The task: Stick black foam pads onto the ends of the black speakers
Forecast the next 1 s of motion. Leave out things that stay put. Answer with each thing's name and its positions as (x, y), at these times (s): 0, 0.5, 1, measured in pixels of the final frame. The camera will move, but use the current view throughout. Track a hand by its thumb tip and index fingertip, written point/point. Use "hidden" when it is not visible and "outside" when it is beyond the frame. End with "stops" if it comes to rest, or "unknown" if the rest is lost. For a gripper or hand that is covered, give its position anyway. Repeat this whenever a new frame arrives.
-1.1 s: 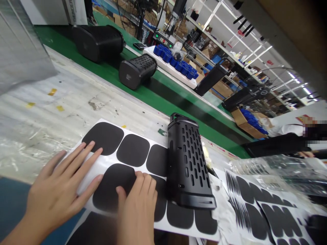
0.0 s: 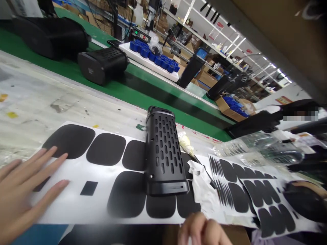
black foam pad with square cutout: hidden (190, 235) outside

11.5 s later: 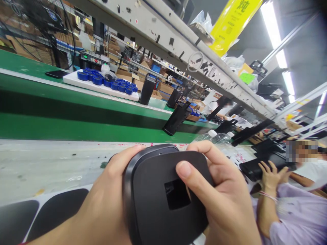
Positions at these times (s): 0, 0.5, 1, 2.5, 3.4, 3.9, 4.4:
black foam pad with square cutout: (173, 197) (172, 195) (172, 193) (170, 193) (168, 190) (166, 190) (162, 183)
left hand: (162, 231)/(141, 149) (165, 225)/(144, 147) (165, 227)/(146, 147) (162, 224)/(141, 145) (160, 224)/(144, 146) unknown
right hand: (175, 157)/(184, 160) (173, 157)/(182, 160) (173, 154)/(181, 157) (169, 155)/(178, 159) (165, 159)/(178, 162) (165, 156)/(177, 158) (160, 148)/(173, 150)

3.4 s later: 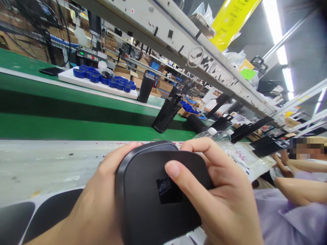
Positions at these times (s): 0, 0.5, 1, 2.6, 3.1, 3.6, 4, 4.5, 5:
black foam pad with square cutout: (166, 195) (165, 194) (159, 187) hidden (170, 204) (161, 195) (159, 192) (158, 190) (157, 186)
black speaker with slotted grille: (152, 181) hidden hidden hidden (142, 162) (151, 180) (151, 181) (150, 180) (149, 179)
right hand: (164, 160)/(177, 163) (163, 157)/(176, 160) (157, 149)/(171, 150) unknown

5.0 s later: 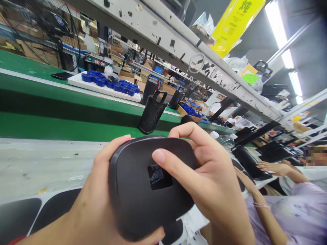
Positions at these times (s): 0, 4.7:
black speaker with slotted grille: (149, 178) (83, 116)
left hand: (157, 213)/(123, 135) (100, 110)/(46, 69)

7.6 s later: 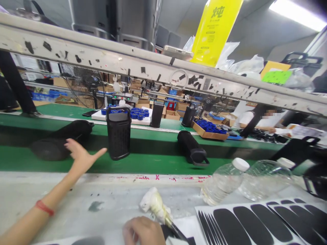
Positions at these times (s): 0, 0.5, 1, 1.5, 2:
black speaker with slotted grille: (119, 135) (112, 145) outside outside (103, 239)
left hand: (102, 144)/(70, 138) (119, 142)/(112, 137) unknown
right hand: (126, 226)/(125, 233) (137, 217)/(132, 218) outside/(130, 211) outside/(121, 212) outside

